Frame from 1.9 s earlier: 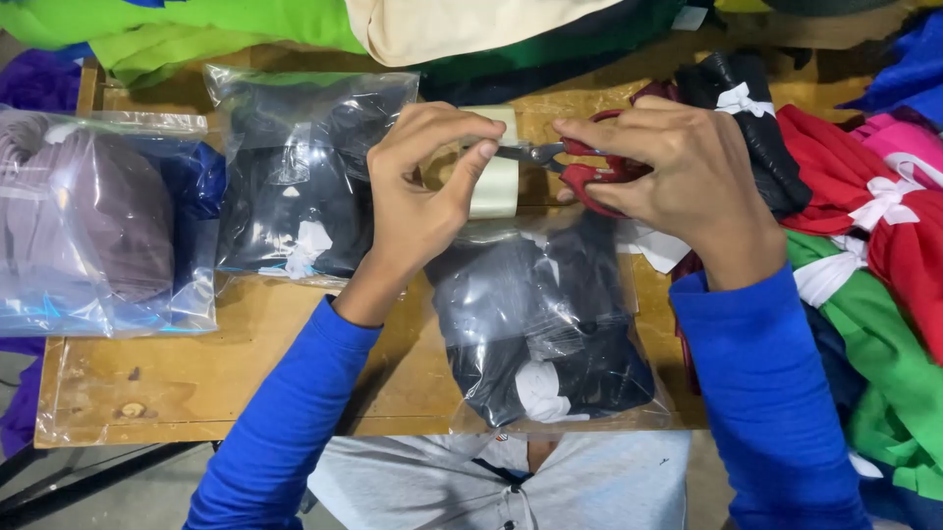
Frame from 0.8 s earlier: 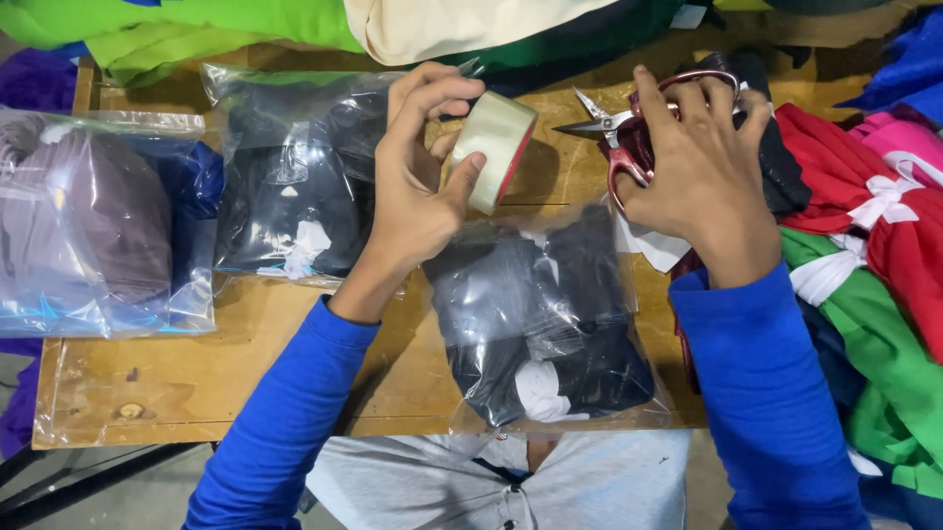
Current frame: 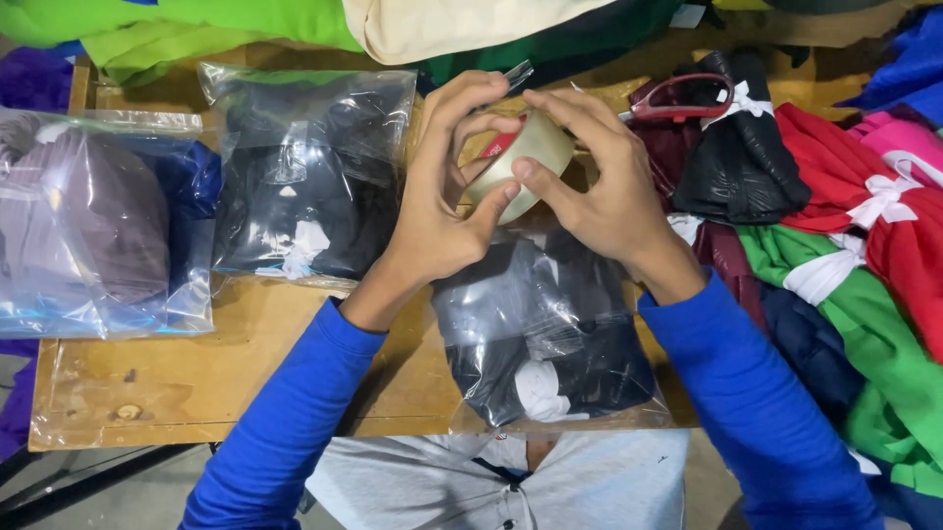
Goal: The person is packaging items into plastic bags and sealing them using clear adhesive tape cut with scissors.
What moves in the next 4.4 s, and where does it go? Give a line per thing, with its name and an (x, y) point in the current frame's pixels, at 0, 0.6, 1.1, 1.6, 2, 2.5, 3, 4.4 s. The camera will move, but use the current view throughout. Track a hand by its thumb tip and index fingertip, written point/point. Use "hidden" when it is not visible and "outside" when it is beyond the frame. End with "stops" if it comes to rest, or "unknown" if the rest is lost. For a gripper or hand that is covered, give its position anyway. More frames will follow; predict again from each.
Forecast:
roll of clear tape: (519, 166) (514, 163) (536, 136) (592, 102) (587, 70) stops
clear bag of black fabric: (542, 319) (542, 319) (542, 319) (542, 319) (542, 319) (548, 314) (576, 193) (586, 198)
small strip of clear tape: (514, 75) (494, 76) (497, 62) (534, 174) (510, 140) (491, 111) (496, 57) (505, 147)
left hand: (518, 174)/(502, 91) (514, 174)/(477, 81) (488, 163)/(482, 82) (510, 168)/(515, 120) (474, 150)/(476, 99) (468, 144)/(469, 79) (534, 187)/(475, 63) (471, 135)/(466, 93)
right hand: (516, 163)/(527, 94) (517, 201)/(520, 87) (545, 134)/(569, 84) (627, 83)/(643, 45) (493, 254)/(487, 194) (506, 286)/(509, 205) (553, 178)/(628, 57) (510, 187)/(525, 139)

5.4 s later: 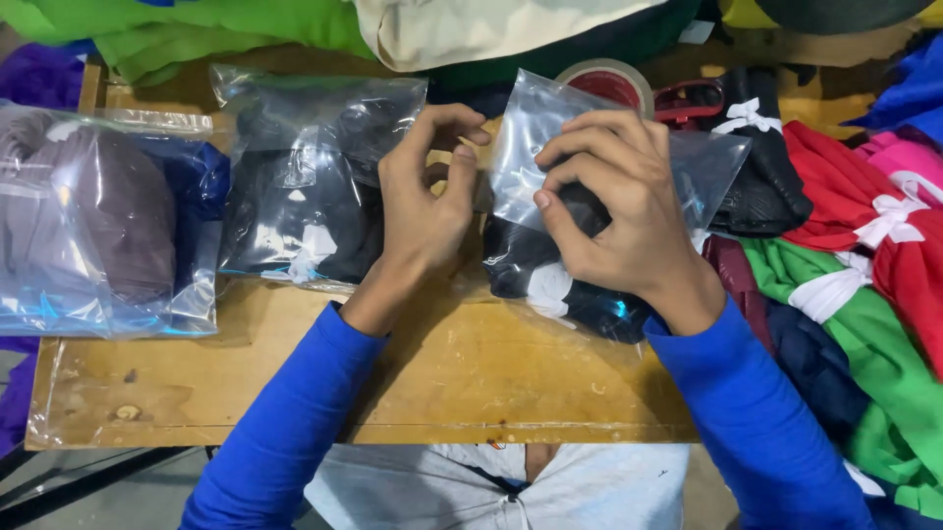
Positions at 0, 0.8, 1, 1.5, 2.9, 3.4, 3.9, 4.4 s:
clear bag of black fabric: (597, 209) (595, 181) stops
left hand: (462, 148)/(482, 130) (518, 176)/(532, 152) (518, 179)/(530, 147) (510, 193)/(524, 155) (526, 208)/(538, 154) (522, 198)/(541, 163) (529, 208)/(540, 158) (513, 214)/(538, 159)
right hand: (540, 195)/(551, 200) (536, 189)/(562, 208) (529, 204)/(547, 213) (533, 207)/(559, 226) (530, 209)/(565, 221) (533, 210)/(574, 212) (537, 212)/(565, 169) (550, 210)/(550, 174)

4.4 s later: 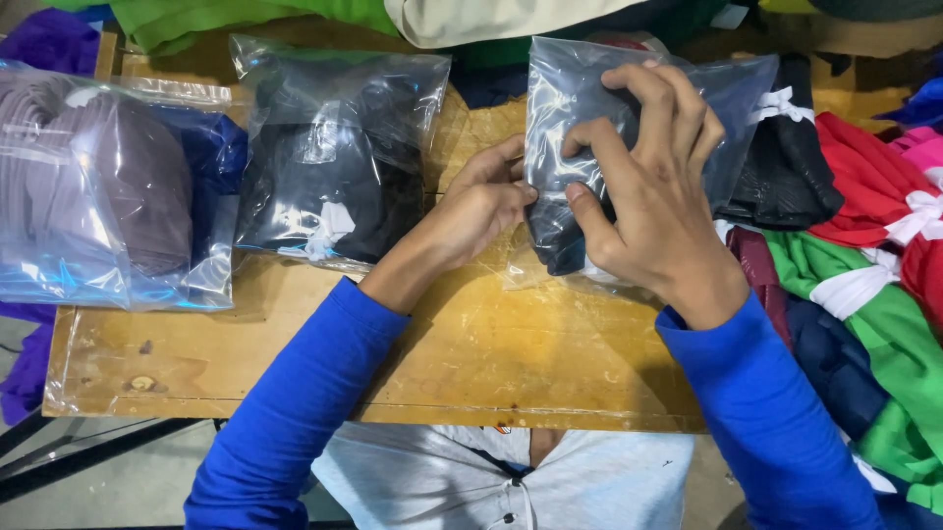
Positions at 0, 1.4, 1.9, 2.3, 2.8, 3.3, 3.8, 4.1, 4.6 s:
clear bag of black fabric: (628, 168) (629, 167) (628, 166) (628, 167) (613, 130) (607, 104) (592, 100) (630, 85) (633, 75)
left hand: (532, 199)/(560, 144) (540, 197)/(560, 136) (545, 185)/(560, 134) (535, 198)/(557, 134) (516, 144)/(525, 92) (486, 135)/(501, 70) (480, 129)/(491, 54) (535, 146)/(532, 89) (544, 155)/(541, 119)
right hand: (573, 196)/(575, 159) (587, 199)/(569, 158) (569, 199)/(565, 158) (593, 207)/(568, 161) (595, 162)/(609, 112) (655, 115)/(785, 19) (655, 99)/(674, 60) (685, 85)/(715, 37) (687, 85)/(722, 31)

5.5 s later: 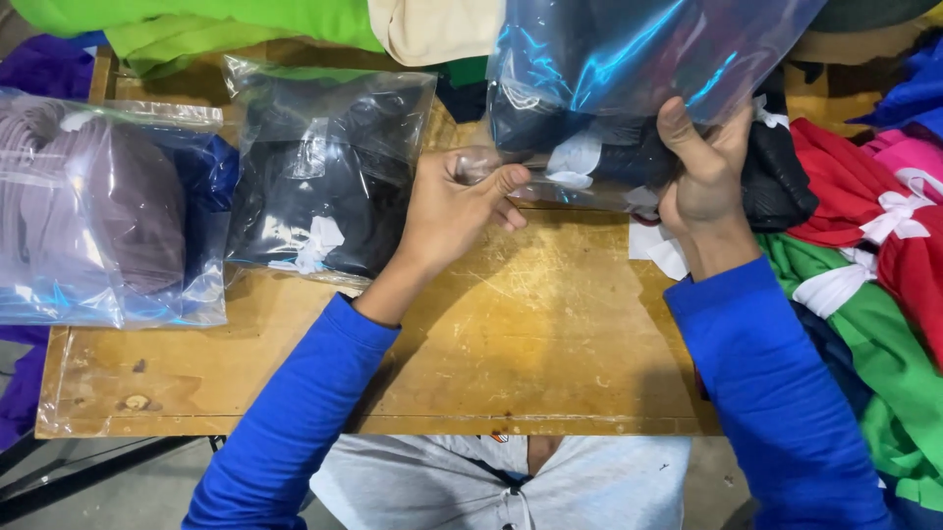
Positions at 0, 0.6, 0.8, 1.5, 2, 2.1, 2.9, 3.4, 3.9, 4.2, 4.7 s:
clear bag of black fabric: (626, 81) (635, 87) (627, 84) (531, 125) (498, 120) (481, 127) (301, 157) (313, 150) (294, 151) stops
left hand: (530, 170)/(505, 198) (460, 160)/(493, 109) (408, 119)/(483, 86) (383, 106)/(456, 64) (429, 161)/(414, 128) (409, 159)/(399, 104) (202, 161)/(156, 59) (264, 127)/(236, 27) (342, 116)/(283, 35) (107, 159)/(64, 65) (1, 248)/(9, 287)
right hand: (670, 103)/(707, 48) (711, 86)/(718, 39) (688, 98)/(702, 41) (605, 178)/(596, 102) (555, 189)/(572, 120) (545, 196)/(552, 123) (460, 270)/(447, 200) (461, 260)/(445, 227) (461, 262)/(445, 235) (460, 261)/(446, 237) (458, 267)/(444, 250)

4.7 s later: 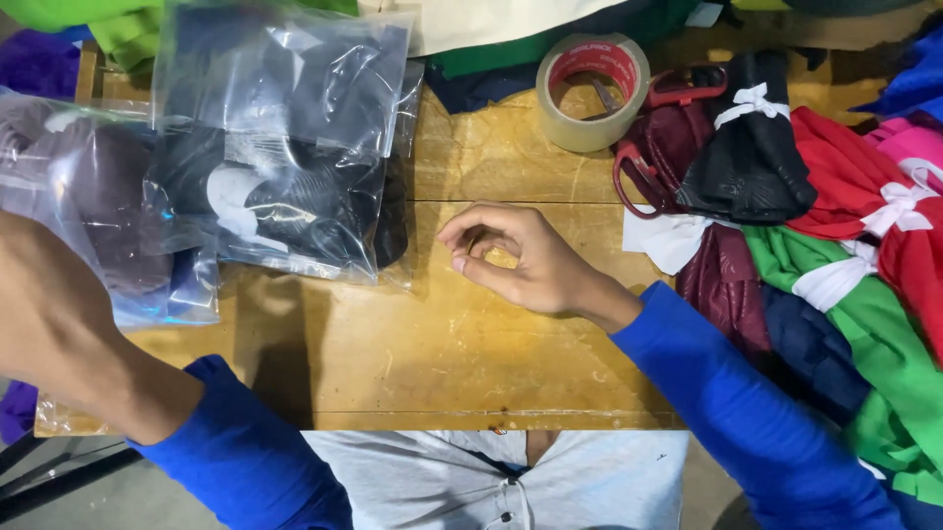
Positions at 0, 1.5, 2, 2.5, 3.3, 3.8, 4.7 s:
clear bag of black fabric: (280, 144) (280, 144) (280, 144) (280, 144) (280, 144) (280, 144) (228, 138)
clear bag of mauve fabric: (77, 199) (31, 237) hidden (545, 238) (572, 257) (561, 253) (554, 245)
left hand: outside/(5, 287) (16, 322)/outside outside (459, 228)/(480, 168) (514, 205)/(507, 131) (487, 214)/(476, 153) (355, 133)/(333, 32)
right hand: (454, 261)/(439, 244) (455, 272)/(433, 231) (475, 239)/(451, 207) (690, 107)/(591, 106) (605, 224)/(587, 198) (610, 215)/(590, 190) (604, 203)/(595, 173)

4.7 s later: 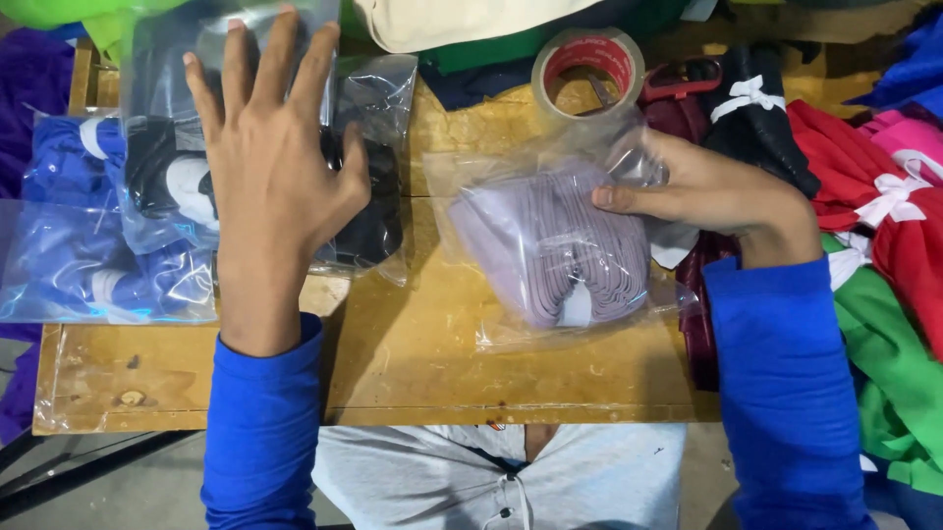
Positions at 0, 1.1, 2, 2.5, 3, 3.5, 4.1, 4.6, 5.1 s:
roll of clear tape: (588, 82) (588, 82) (588, 82) (588, 82) (594, 81) (680, 39) (512, 101) (531, 128) (523, 138)
left hand: (355, 128)/(333, 27) (476, 268)/(504, 163) (503, 219)/(488, 142) (493, 236)/(511, 170) (488, 231)/(511, 179) (476, 229)/(517, 156) (461, 140)/(452, 50) (464, 157)/(495, 88) (480, 183)/(506, 91)
right hand: (603, 198)/(594, 168) (604, 200)/(591, 171) (610, 225)/(584, 174) (661, 77)/(662, 56) (644, 132)/(626, 94) (740, 78)/outside (547, 187)/(592, 71) (556, 219)/(601, 56) (578, 213)/(594, 79)

